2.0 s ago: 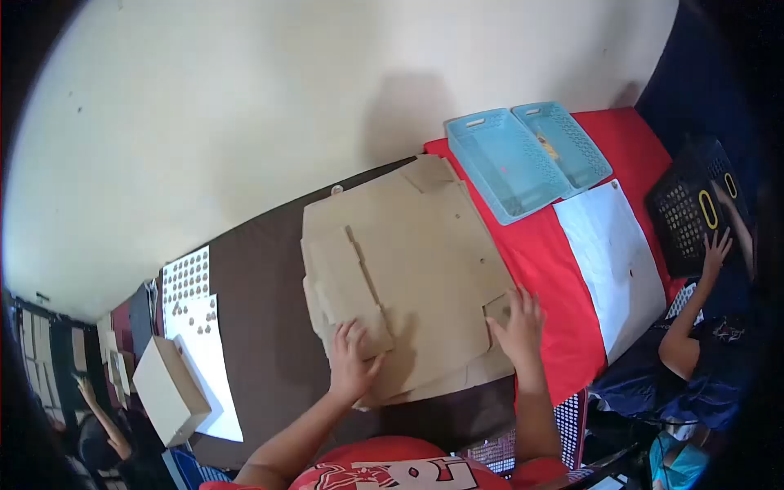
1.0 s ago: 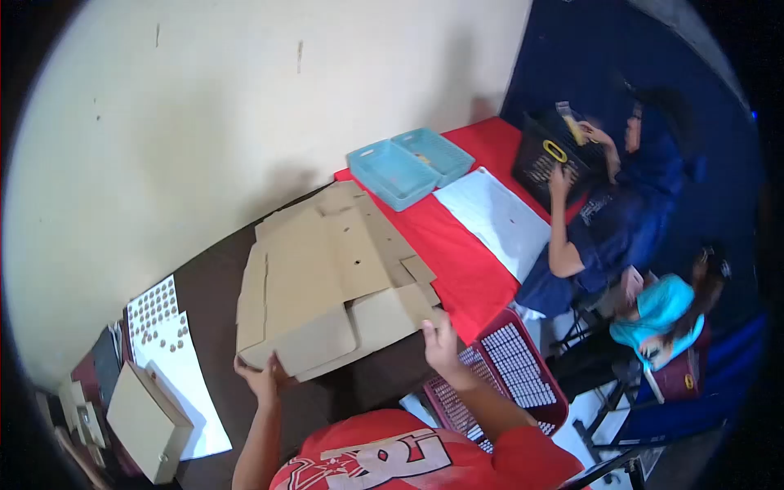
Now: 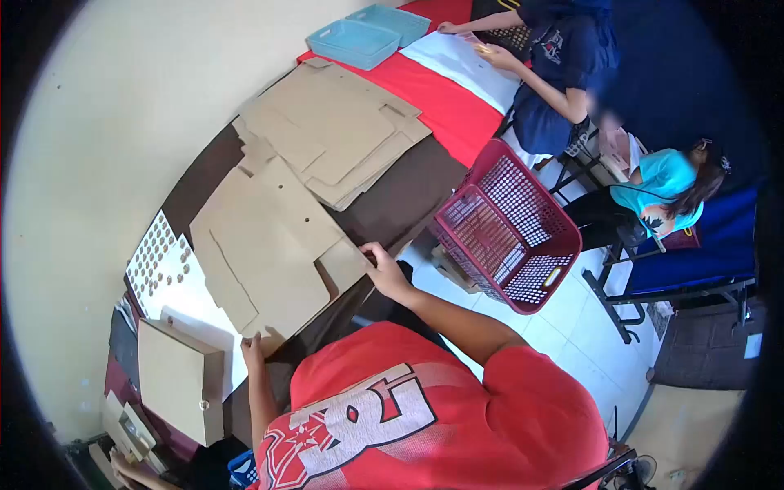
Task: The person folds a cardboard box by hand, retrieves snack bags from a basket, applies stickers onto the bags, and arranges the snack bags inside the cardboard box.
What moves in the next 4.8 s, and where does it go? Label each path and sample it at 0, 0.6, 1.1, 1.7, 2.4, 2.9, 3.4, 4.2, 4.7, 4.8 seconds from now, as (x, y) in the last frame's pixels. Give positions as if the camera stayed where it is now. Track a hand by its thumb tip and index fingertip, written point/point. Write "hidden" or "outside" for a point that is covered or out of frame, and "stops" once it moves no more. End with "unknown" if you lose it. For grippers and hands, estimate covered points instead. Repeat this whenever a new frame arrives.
brown cardboard folding box: (272, 247) (261, 241) (255, 261) (235, 266) (243, 270) (239, 262) (234, 269) (214, 244) (207, 176) (202, 176)
left hand: (257, 333)/(250, 335) (232, 327)/(235, 319) (235, 334)/(232, 325) (232, 330)/(228, 322) (258, 324)/(223, 309) (226, 326)/(219, 318) (205, 352)/(212, 347) (269, 387)/(265, 374) (271, 347)/(268, 349) (269, 335)/(257, 343)
right hand: (362, 262)/(361, 250) (349, 286)/(352, 267) (351, 285)/(350, 266) (322, 281)/(298, 262) (335, 291)/(310, 277) (332, 285)/(310, 271) (350, 209)/(346, 201) (302, 95)/(305, 94) (272, 36)/(271, 40) (272, 34)/(272, 31)

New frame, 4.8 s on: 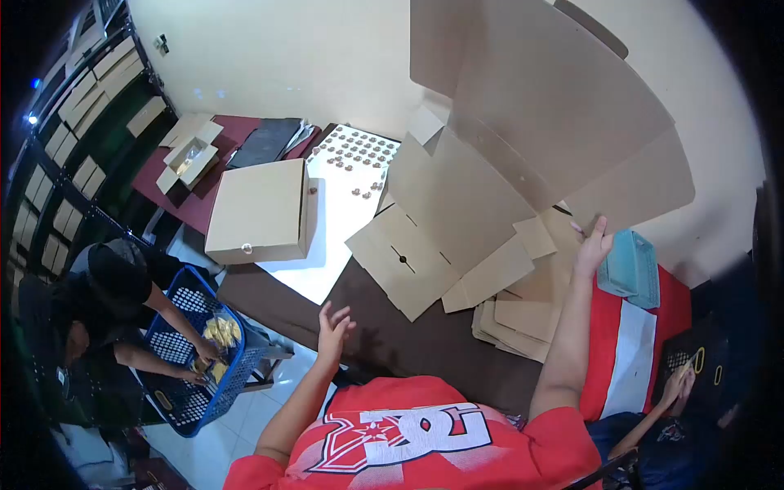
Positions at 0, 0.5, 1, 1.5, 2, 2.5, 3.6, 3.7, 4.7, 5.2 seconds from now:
brown cardboard folding box: (463, 206) (490, 216) (506, 261) (403, 235) (399, 252) (387, 251) (377, 265) (378, 264) (392, 267) (391, 268)
left hand: (344, 317)/(330, 302) (387, 276)/(361, 274) (393, 287)/(388, 276) (354, 346)/(356, 341) (319, 343)/(331, 344) (314, 316)/(330, 324) (291, 295)/(293, 287) (291, 296)/(293, 288) (325, 302)/(331, 292) (333, 293)/(331, 289)
right hand: (605, 217)/(606, 210) (651, 293)/(652, 267) (638, 312)/(643, 298) (534, 170)/(536, 171) (448, 311)/(398, 297) (306, 365)/(308, 311) (366, 355)/(372, 351) (368, 351)/(375, 347) (420, 330)/(422, 326) (414, 322)/(416, 319)

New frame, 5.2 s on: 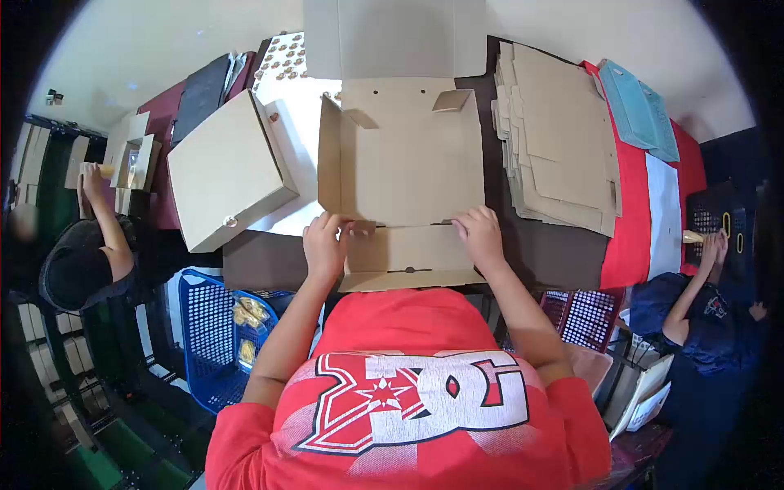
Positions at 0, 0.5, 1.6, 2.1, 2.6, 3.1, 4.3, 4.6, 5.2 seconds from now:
brown cardboard folding box: (408, 169) (408, 170) (413, 170) (419, 165) (416, 161) (416, 154) stops
left hand: (350, 227)/(346, 223) (347, 244)/(342, 218) (359, 263)/(355, 225) (355, 254)/(347, 249) (350, 234)/(346, 229) (374, 264)/(363, 211) (367, 231)/(318, 196) (365, 231)/(330, 194) (360, 226)/(351, 215)
right hand: (456, 224)/(457, 220) (458, 286)/(446, 242) (462, 238)/(454, 231) (450, 255)/(454, 240) (451, 248)/(456, 226) (451, 228)/(458, 212) (440, 234)/(436, 205) (438, 231)/(435, 205) (429, 224)/(438, 217)

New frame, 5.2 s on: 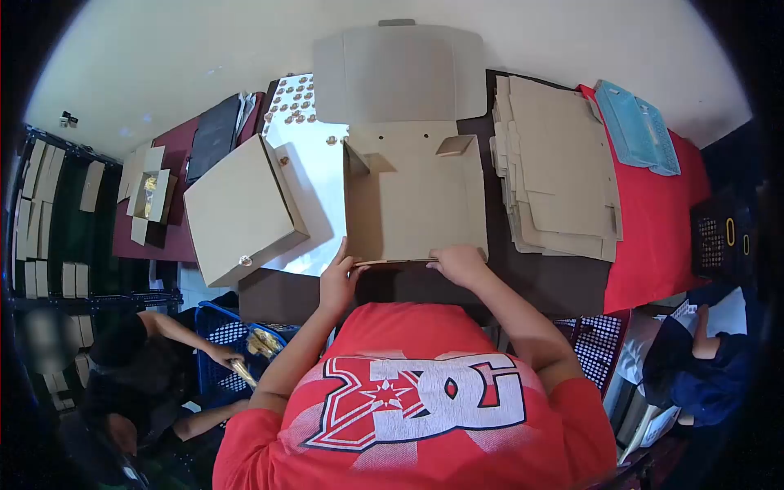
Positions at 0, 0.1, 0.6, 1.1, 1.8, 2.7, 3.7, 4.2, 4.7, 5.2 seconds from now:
left hand: (366, 269)/(358, 258) (365, 266)/(356, 259) (376, 275)/(375, 255) (388, 271)/(382, 266) (363, 258)/(360, 233) (343, 263)/(341, 242) (505, 378)/(511, 369) (533, 384)/(536, 378) (551, 347)/(546, 344) (548, 355)/(544, 347)
right hand: (430, 265)/(439, 258) (430, 263)/(439, 257) (442, 273)/(433, 264) (441, 268)/(435, 265) (452, 268)/(466, 235) (465, 278)/(473, 263) (519, 425)/(526, 423) (526, 421)/(522, 420) (535, 386)/(529, 387) (548, 363)/(554, 366)

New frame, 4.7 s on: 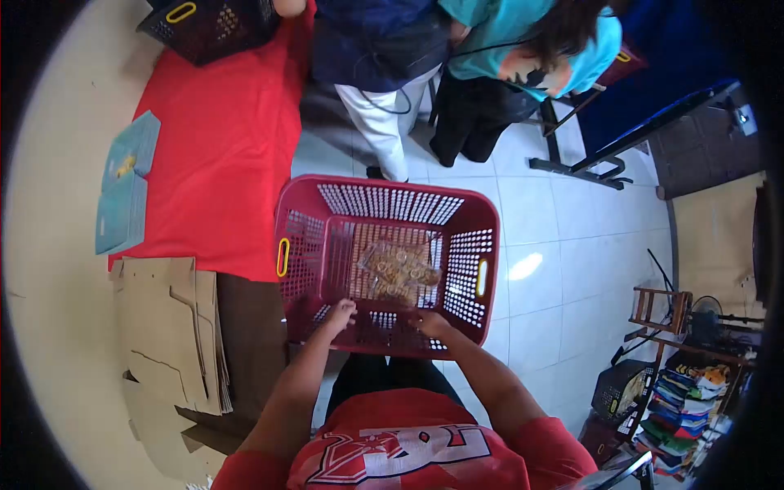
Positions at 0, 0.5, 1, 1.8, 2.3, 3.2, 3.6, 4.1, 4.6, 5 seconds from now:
clear snack bag of brown crackers: hidden (393, 266) (404, 291) outside outside outside outside outside outside outside
left hand: (354, 305)/(354, 305) (384, 271)/(378, 270) (394, 316)/(384, 293) outside outside outside outside outside outside outside
right hand: (408, 321)/(414, 318) (394, 272)/(400, 258) (413, 310)/(419, 298) outside outside outside outside outside outside outside

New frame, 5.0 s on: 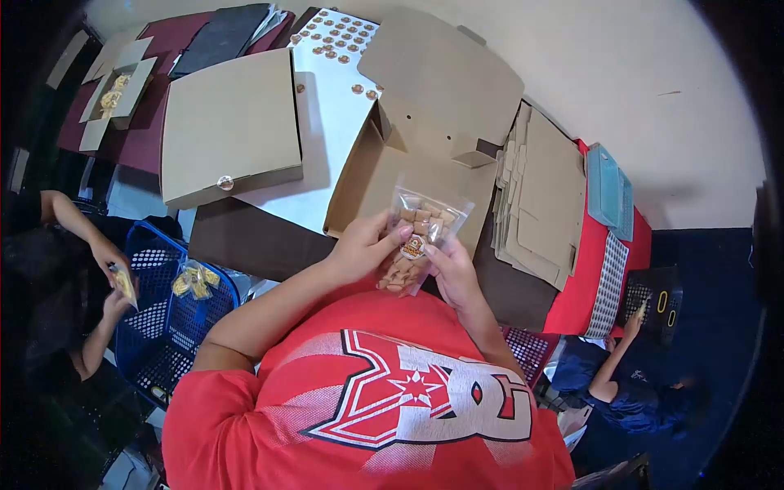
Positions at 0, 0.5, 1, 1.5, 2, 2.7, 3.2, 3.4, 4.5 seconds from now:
clear snack bag of brown crackers: (418, 240) (415, 248) (416, 245) (406, 229) (395, 217) (395, 233) (389, 231) stops
left hand: (411, 229)/(406, 223) (406, 242)/(413, 225) (406, 236)/(405, 236) (394, 221)/(392, 215) (386, 206)/(388, 198) (398, 235)/(395, 207) (394, 222)/(391, 212) (385, 211)/(388, 212) (393, 225)/(393, 213)
right hand: (423, 245)/(419, 223) (426, 252)/(416, 232) (432, 239)/(419, 223) (416, 225)/(412, 227) (406, 220)/(400, 217) (384, 251)/(391, 226) (379, 252)/(394, 219) (382, 251)/(399, 215) (386, 257)/(402, 217)

